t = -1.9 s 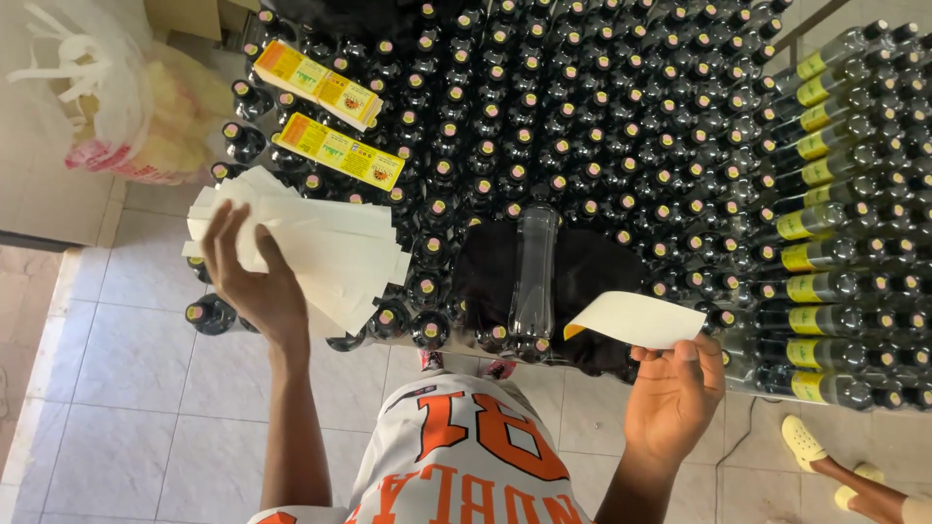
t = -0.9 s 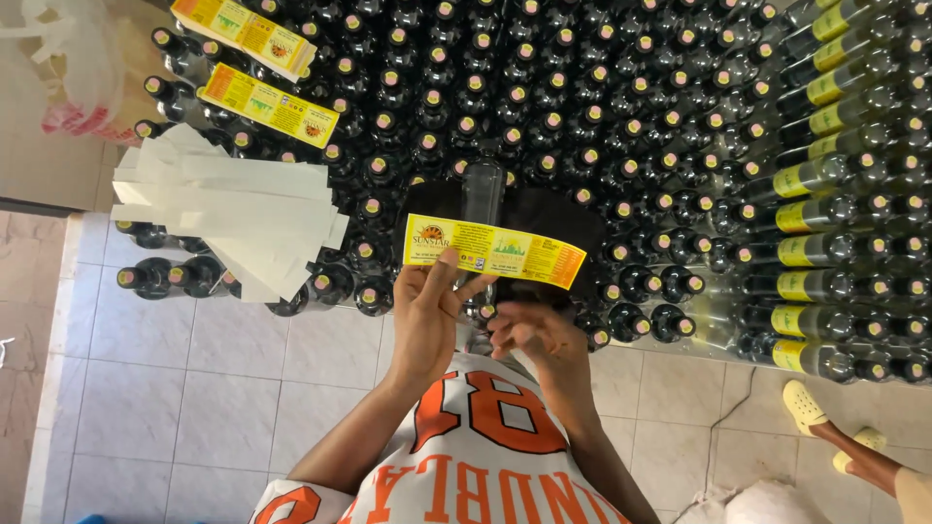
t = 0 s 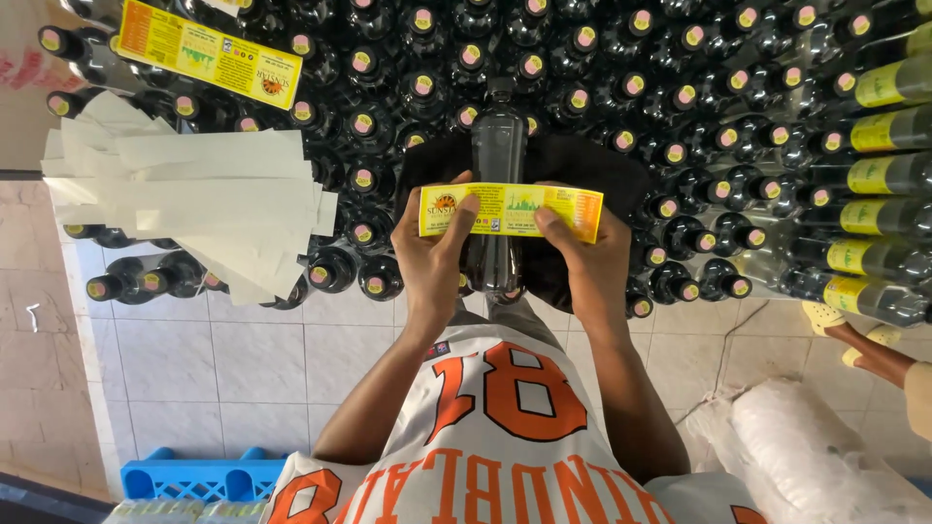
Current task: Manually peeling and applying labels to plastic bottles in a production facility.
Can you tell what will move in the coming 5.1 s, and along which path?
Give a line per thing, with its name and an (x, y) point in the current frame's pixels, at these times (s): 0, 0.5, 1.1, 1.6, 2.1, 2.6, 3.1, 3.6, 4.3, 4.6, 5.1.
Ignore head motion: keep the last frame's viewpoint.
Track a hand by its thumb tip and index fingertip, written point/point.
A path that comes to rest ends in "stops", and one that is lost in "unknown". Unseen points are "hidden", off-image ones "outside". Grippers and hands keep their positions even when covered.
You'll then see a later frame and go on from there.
clear plastic bottle with black cap: (498, 182) (498, 182) (498, 182) (498, 182) (498, 182) (498, 182) (495, 190) (514, 186) (642, 231) (632, 232) (632, 231)
yellow printed label: (510, 211) (506, 193) (509, 190) (507, 191) (508, 191) (507, 190) (505, 192) (520, 208) (617, 295) (610, 290) (610, 298)
left hand: (482, 200)/(471, 197) (474, 186)/(466, 167) (476, 182)/(469, 162) (474, 184)/(467, 165) (473, 181)/(467, 168) (472, 180)/(464, 166) (476, 181)/(468, 176) (493, 194)/(481, 201) (600, 287)/(582, 265) (592, 284)/(572, 223) (581, 309)/(581, 284)
right hand: (523, 208)/(537, 211) (521, 190)/(534, 199) (526, 188)/(537, 188) (526, 190)/(537, 189) (526, 192)/(537, 189) (526, 190)/(538, 190) (521, 191)/(535, 190) (551, 209)/(569, 192) (534, 334)/(557, 237) (519, 323)/(560, 238) (533, 291)/(559, 265)

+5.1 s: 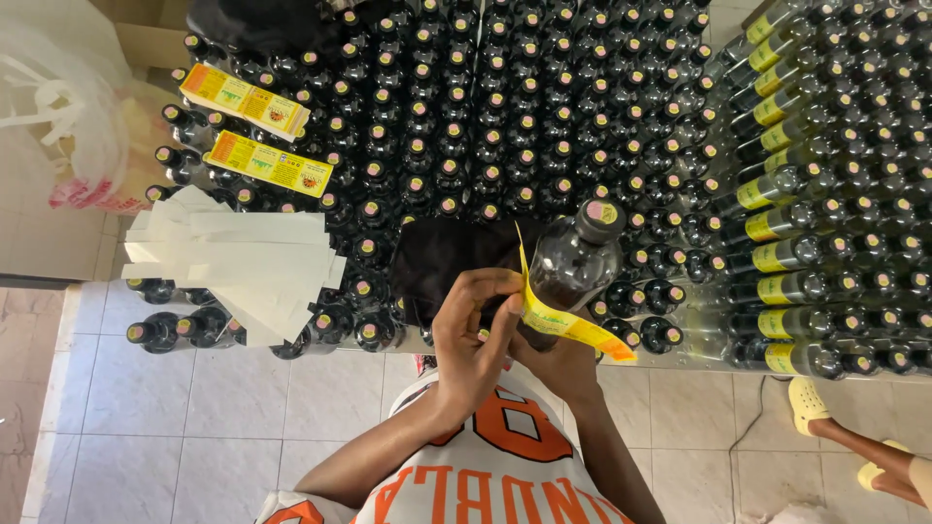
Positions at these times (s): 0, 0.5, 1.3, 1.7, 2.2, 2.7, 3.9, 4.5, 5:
clear plastic bottle with black cap: (568, 274) (530, 288) (510, 260) (512, 261) (523, 258) (531, 266) (536, 273) stops
yellow printed label: (553, 317) (532, 334) (526, 286) (526, 276) (534, 283) (539, 289) stops
left hand: (520, 298)/(519, 280) (483, 291)/(527, 276) (476, 260)/(513, 225) (519, 294)/(496, 236) (535, 292)/(489, 227) (552, 306)/(505, 237) (552, 283)/(511, 226) (558, 276)/(529, 227) (579, 301)/(559, 264)
right hand: (501, 333)/(522, 313) (508, 319)/(531, 287) (489, 345)/(497, 301) (507, 329)/(544, 258) (513, 330)/(570, 251) (518, 329)/(567, 276) (547, 317)/(599, 284) (545, 315)/(590, 286) (558, 316)/(592, 291)

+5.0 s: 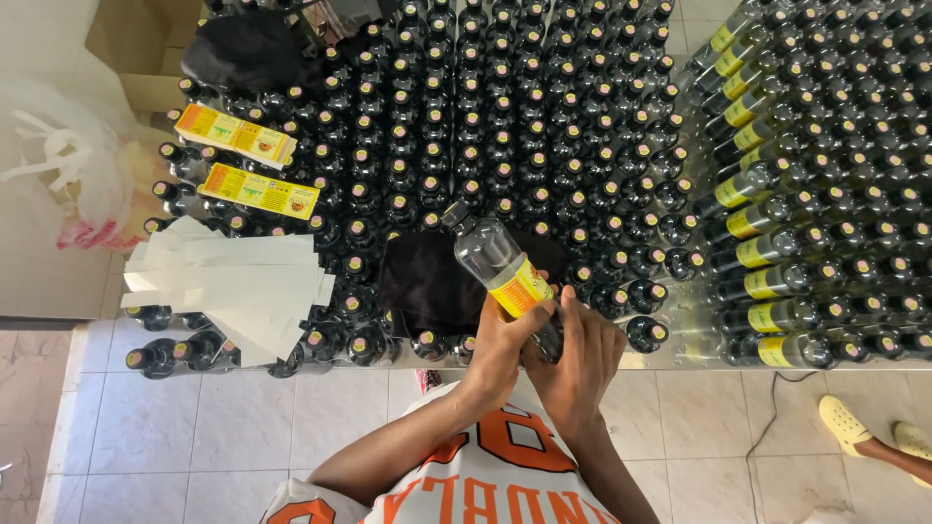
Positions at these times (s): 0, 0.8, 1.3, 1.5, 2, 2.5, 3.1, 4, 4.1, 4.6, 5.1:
clear plastic bottle with black cap: (505, 279) (550, 279) (651, 328) (720, 371) (904, 132) (738, 155) (741, 160) (745, 160) (745, 160) hidden hidden
yellow printed label: (518, 290) (553, 301) (617, 342) (674, 361) (874, 133) (730, 161) (734, 165) (736, 164) (736, 164) hidden hidden
clear plastic bottle with black cap: (683, 263) (683, 263) (683, 263) (683, 263) (683, 263) (683, 263) (683, 263) (683, 263) (683, 263) (687, 280) (592, 263)
left hand: (553, 300)/(535, 268) (572, 328)/(565, 283) (621, 375)/(616, 309) (650, 400)/(677, 338) (609, 314)/(599, 258) (510, 345)/(493, 318) (525, 329)/(517, 311) (486, 339)/(475, 322) (472, 337)/(465, 322) (461, 323)/(464, 305) (411, 309)/(412, 290)
right hand: (537, 318)/(565, 290) (536, 349)/(586, 285) (743, 372)/(748, 310) (744, 399)/(753, 362) outside (744, 130)/(762, 129) (746, 158)/(754, 133) (710, 236)/(696, 224) (712, 281)/(695, 245) (655, 298)/(680, 284) (576, 292)/(612, 287)

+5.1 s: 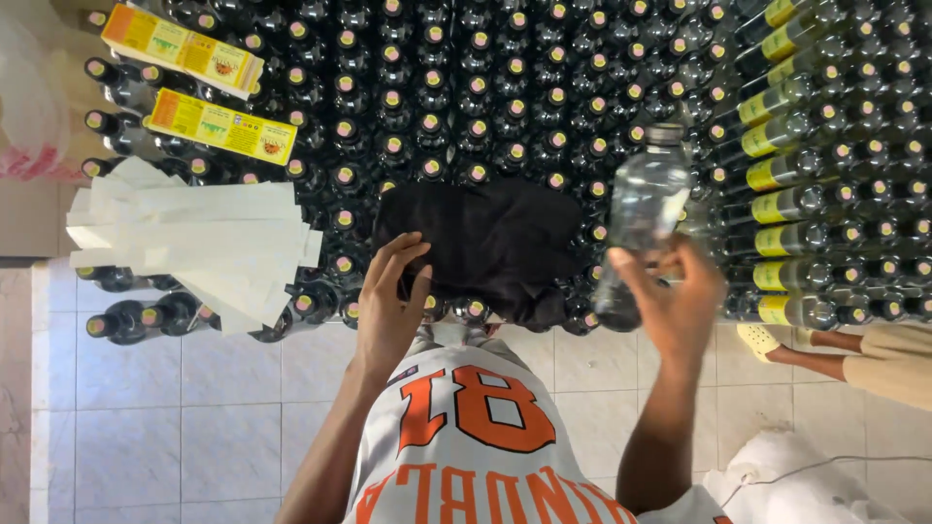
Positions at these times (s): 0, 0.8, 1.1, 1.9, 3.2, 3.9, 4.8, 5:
clear plastic bottle with black cap: (641, 226) (447, 208) (448, 205) (468, 216) stops
yellow printed label: (221, 127) (221, 127) (221, 127) (227, 126) (550, 252) (561, 263) (618, 244) (607, 232)
left hand: (428, 270)/(428, 249) (409, 242)/(396, 205) (404, 233)/(396, 201) (295, 158)/(285, 143) (535, 261)/(533, 241) (544, 267)/(540, 249) (580, 292)/(574, 233) (551, 259)/(541, 233)
right hand: (609, 253)/(648, 247) (434, 227)/(485, 204) (437, 241)/(484, 203) (534, 218)/(531, 211) (526, 272)/(554, 234) (547, 268)/(557, 244) (675, 221)/(688, 215) (649, 228)/(702, 217)

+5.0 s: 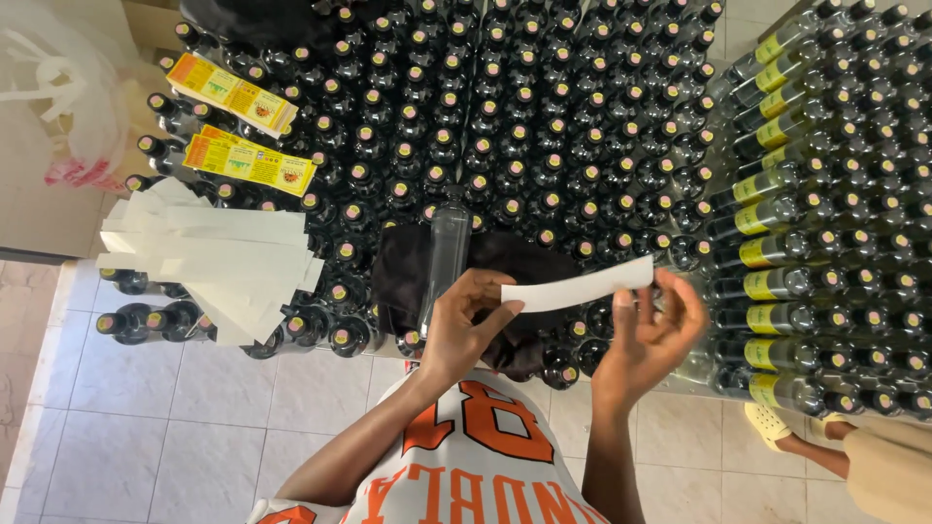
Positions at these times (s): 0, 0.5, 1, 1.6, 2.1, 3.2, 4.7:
yellow printed label: (578, 290) (553, 320) (549, 315) (563, 332) (496, 300) (536, 316) (547, 304)
white label backing strip: hidden hidden hidden (551, 322) (532, 325) (535, 299) (233, 230)
left hand: (521, 308)/(514, 283) (540, 323)/(537, 308) (545, 323)/(541, 310) (544, 322)/(540, 308) (480, 276)/(469, 257) (511, 363)/(541, 308) (351, 285)/(351, 267)
right hand: (615, 289)/(664, 285) (532, 328)/(556, 302) (548, 327)/(554, 308) (570, 321)/(567, 314) (556, 346)/(547, 326) (559, 342)/(559, 332) (591, 327)/(586, 316)

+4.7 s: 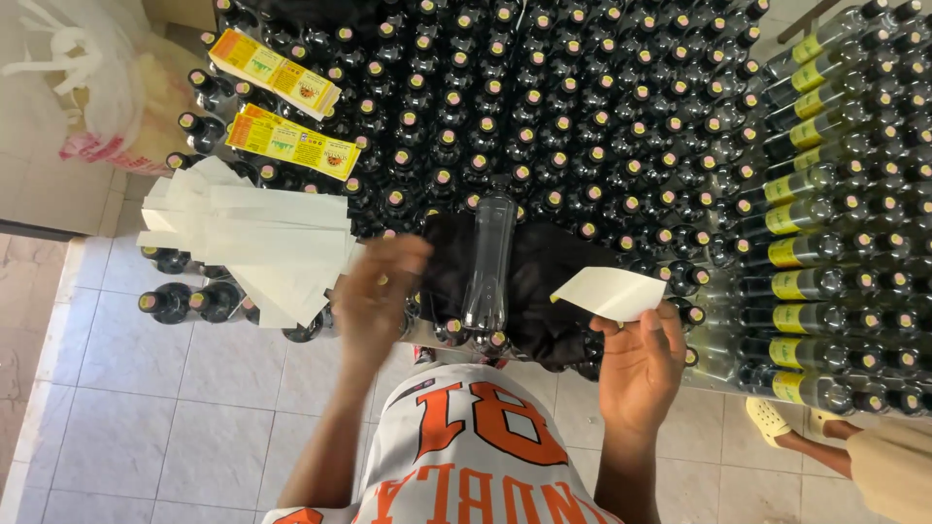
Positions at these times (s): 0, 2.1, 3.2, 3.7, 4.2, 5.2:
yellow printed label: (612, 293) (582, 329) (584, 325) (592, 325) (597, 315) (534, 296)
right hand: (649, 317)/(640, 306) (605, 323)/(601, 323) (608, 323)/(614, 311) (616, 321)/(621, 313) (623, 315)/(623, 312) (563, 305)/(556, 299)

